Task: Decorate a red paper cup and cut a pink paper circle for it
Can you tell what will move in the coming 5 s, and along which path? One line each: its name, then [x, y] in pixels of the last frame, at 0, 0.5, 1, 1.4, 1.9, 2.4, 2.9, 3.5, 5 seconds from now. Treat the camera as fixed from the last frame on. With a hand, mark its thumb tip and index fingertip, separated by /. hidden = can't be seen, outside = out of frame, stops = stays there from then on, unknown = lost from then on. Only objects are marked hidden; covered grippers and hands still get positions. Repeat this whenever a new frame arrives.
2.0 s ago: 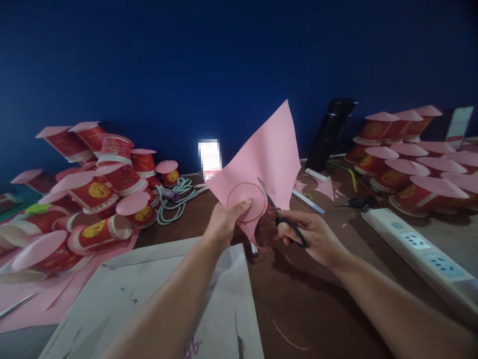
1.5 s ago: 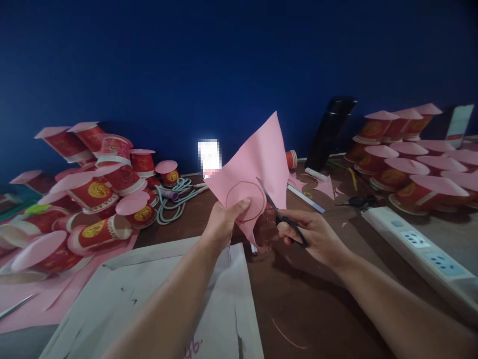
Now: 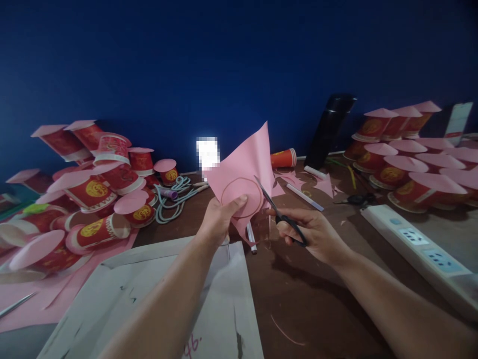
pink paper sheet: [246, 172] [244, 172] [246, 172] [260, 170] [280, 173] [278, 171] [271, 174] [272, 174] [278, 175]
left hand: [246, 195]/[247, 190] [244, 194]/[245, 191] [250, 197]/[248, 194] [255, 200]/[255, 193] [254, 201]/[256, 195] [254, 200]/[256, 194] [252, 201]/[255, 193] [251, 200]/[253, 193] [248, 199]/[250, 193]
right hand: [275, 223]/[264, 214] [276, 224]/[264, 214] [275, 225]/[265, 214] [279, 224]/[273, 224] [279, 223]/[277, 229] [279, 223]/[275, 227] [278, 223]/[266, 212] stops

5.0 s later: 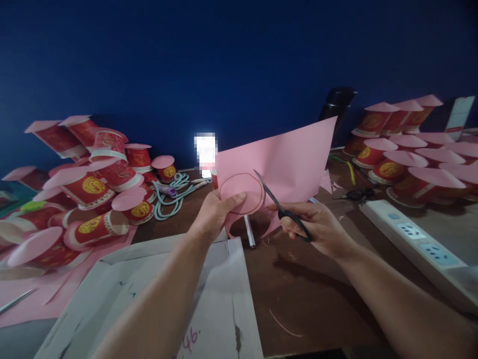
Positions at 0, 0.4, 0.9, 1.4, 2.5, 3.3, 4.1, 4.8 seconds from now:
pink paper sheet: [276, 170] [283, 170] [289, 173] [294, 179] [301, 182] stops
left hand: [246, 194]/[248, 189] [244, 192]/[247, 191] [244, 191]/[246, 187] [236, 183]/[237, 182] [248, 187]/[249, 197] [258, 190]/[252, 185] [256, 189]/[252, 188] [254, 185]/[257, 213]

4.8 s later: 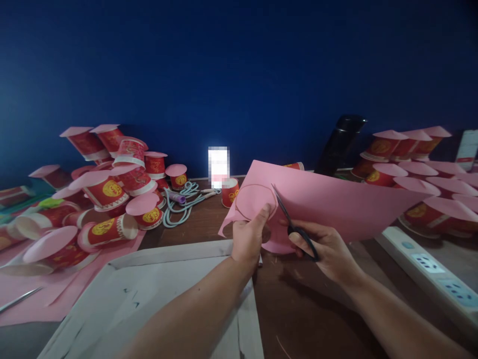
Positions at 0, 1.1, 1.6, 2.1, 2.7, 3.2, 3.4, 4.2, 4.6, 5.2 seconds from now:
pink paper sheet: [317, 203] [316, 206] [314, 210] [316, 211] [316, 215] [317, 214] [318, 215] [316, 215] [317, 216] [314, 219]
pink paper circle: [255, 203] [254, 204] [261, 206] [260, 203] [258, 199] [262, 201] [263, 201] [261, 203] [265, 207] [262, 209]
left hand: [268, 203]/[269, 230] [266, 202]/[269, 229] [274, 207]/[268, 215] [274, 204]/[269, 209] [271, 202]/[268, 203] [274, 205]/[275, 207] [274, 205]/[273, 207] [270, 203]/[268, 201] [277, 206]/[272, 207] [274, 211]/[270, 208]

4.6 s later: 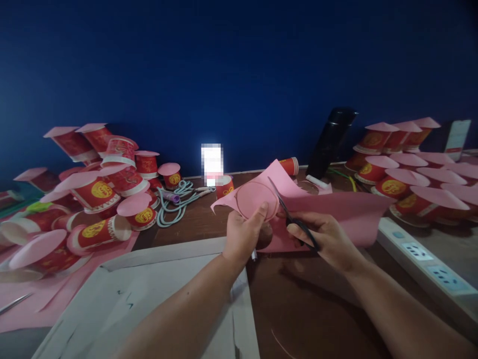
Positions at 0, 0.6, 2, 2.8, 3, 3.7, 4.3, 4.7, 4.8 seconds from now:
pink paper sheet: [308, 209] [307, 213] [294, 218] [295, 219] [296, 220] [299, 221] [298, 221] [301, 224] [301, 224]
left hand: [268, 201]/[264, 203] [265, 206]/[262, 203] [257, 208]/[257, 208] [258, 209]/[258, 209] [261, 211]/[261, 212] [260, 212]/[260, 211] [257, 209]/[257, 207] [263, 212]/[261, 211] [264, 213]/[261, 211]

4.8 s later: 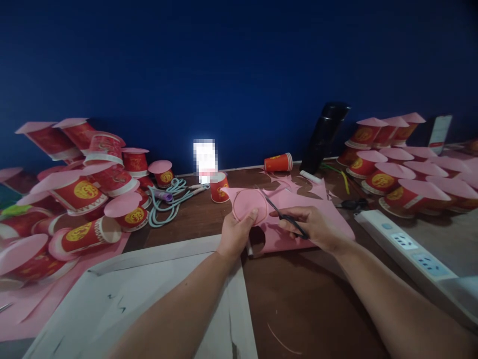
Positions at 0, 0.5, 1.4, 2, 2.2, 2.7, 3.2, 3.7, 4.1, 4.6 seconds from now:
pink paper circle: [249, 206] [249, 206] [247, 203] [246, 202] [245, 202] [244, 197] [249, 198] [252, 199] stops
left hand: [259, 209]/[256, 208] [257, 208]/[256, 208] [254, 206]/[253, 206] [252, 204]/[250, 203] [250, 205]/[248, 200] [249, 204]/[244, 200] [251, 204]/[247, 203] [254, 205]/[251, 202] stops
right hand: [277, 224]/[269, 213] [278, 222]/[270, 214] [279, 222]/[272, 215] [277, 221]/[271, 213] [277, 221]/[271, 213] [276, 216]/[269, 210] [275, 217]/[268, 209] [277, 215]/[269, 209] [277, 216]/[270, 210] [276, 216]/[277, 221]

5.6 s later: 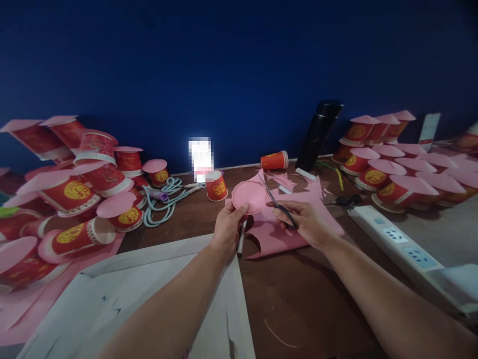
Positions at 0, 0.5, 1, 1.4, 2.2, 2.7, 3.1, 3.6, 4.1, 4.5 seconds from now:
left hand: [251, 203]/[248, 201] [249, 202]/[247, 202] [251, 202]/[250, 203] [249, 202]/[247, 202] [243, 200]/[242, 203] stops

